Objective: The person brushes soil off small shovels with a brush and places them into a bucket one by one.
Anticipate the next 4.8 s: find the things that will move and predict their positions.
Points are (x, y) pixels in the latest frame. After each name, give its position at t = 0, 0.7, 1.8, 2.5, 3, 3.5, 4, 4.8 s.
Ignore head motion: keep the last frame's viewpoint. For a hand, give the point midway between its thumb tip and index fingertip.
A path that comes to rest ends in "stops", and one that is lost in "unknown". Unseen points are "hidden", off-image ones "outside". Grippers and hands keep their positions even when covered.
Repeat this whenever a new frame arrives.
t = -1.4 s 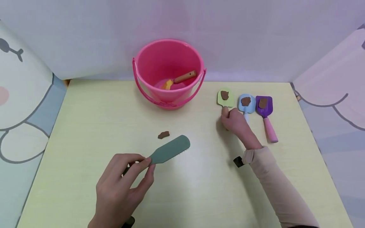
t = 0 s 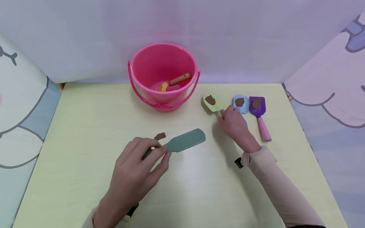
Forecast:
dark green brush: (180, 143) (189, 133) (195, 131) (197, 134) (195, 132) (192, 130) (188, 128) (196, 133)
light green shovel with wooden handle: (216, 109) (214, 120) (210, 129) (211, 130) (211, 132) (209, 132) stops
brown soil clump: (210, 100) (204, 113) (195, 122) (194, 126) (194, 124) (196, 127) (199, 130) (192, 126)
left hand: (166, 152) (178, 142) (185, 138) (189, 140) (187, 140) (182, 139) (179, 137) (186, 143)
right hand: (226, 115) (225, 130) (221, 135) (221, 137) stops

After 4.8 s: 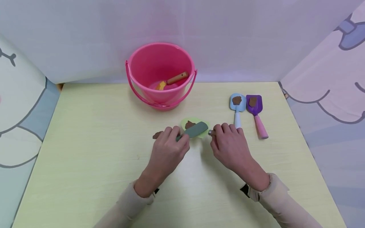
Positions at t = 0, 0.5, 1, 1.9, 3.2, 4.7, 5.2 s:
dark green brush: (193, 131) (189, 129) (186, 127) (180, 123) (183, 128) (184, 126) (178, 125)
brown soil clump: (189, 124) (189, 123) (190, 124) (191, 125) (196, 129) (197, 124) (196, 123)
left hand: (184, 141) (179, 139) (178, 137) (171, 133) (175, 137) (174, 135) (170, 134)

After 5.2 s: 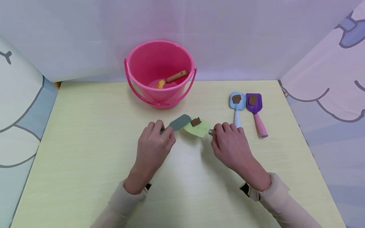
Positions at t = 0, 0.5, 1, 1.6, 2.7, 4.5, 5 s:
dark green brush: (177, 124) (187, 126) (187, 127) (179, 123) (184, 124) (162, 118) (171, 121)
brown soil clump: (196, 122) hidden hidden (193, 123) (197, 126) (168, 144) (168, 144)
left hand: (170, 133) (176, 137) (178, 137) (170, 132) (175, 133) (155, 126) (164, 130)

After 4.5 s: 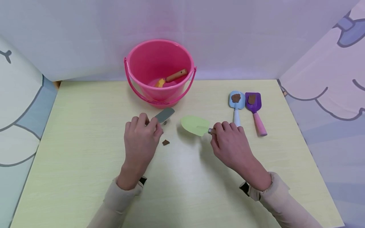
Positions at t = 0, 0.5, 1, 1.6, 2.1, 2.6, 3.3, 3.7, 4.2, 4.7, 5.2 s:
dark green brush: (162, 117) (171, 120) (179, 125) (170, 121) (172, 119) (181, 124) (181, 125) (177, 122) (172, 120) (171, 120) (175, 121)
left hand: (155, 125) (164, 129) (170, 134) (163, 129) (164, 128) (173, 133) (172, 133) (168, 131) (165, 128) (164, 129) (167, 130)

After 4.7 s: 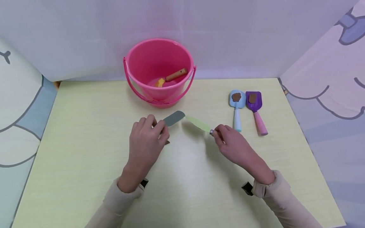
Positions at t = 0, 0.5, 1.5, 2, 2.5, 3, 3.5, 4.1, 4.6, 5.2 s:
dark green brush: (171, 120) (174, 121) (183, 126) (187, 128) (190, 128) (194, 128) (194, 128) (192, 129) (188, 127) (193, 130)
left hand: (164, 129) (166, 130) (175, 135) (178, 137) (181, 137) (186, 138) (187, 139) (183, 139) (179, 138) (183, 139)

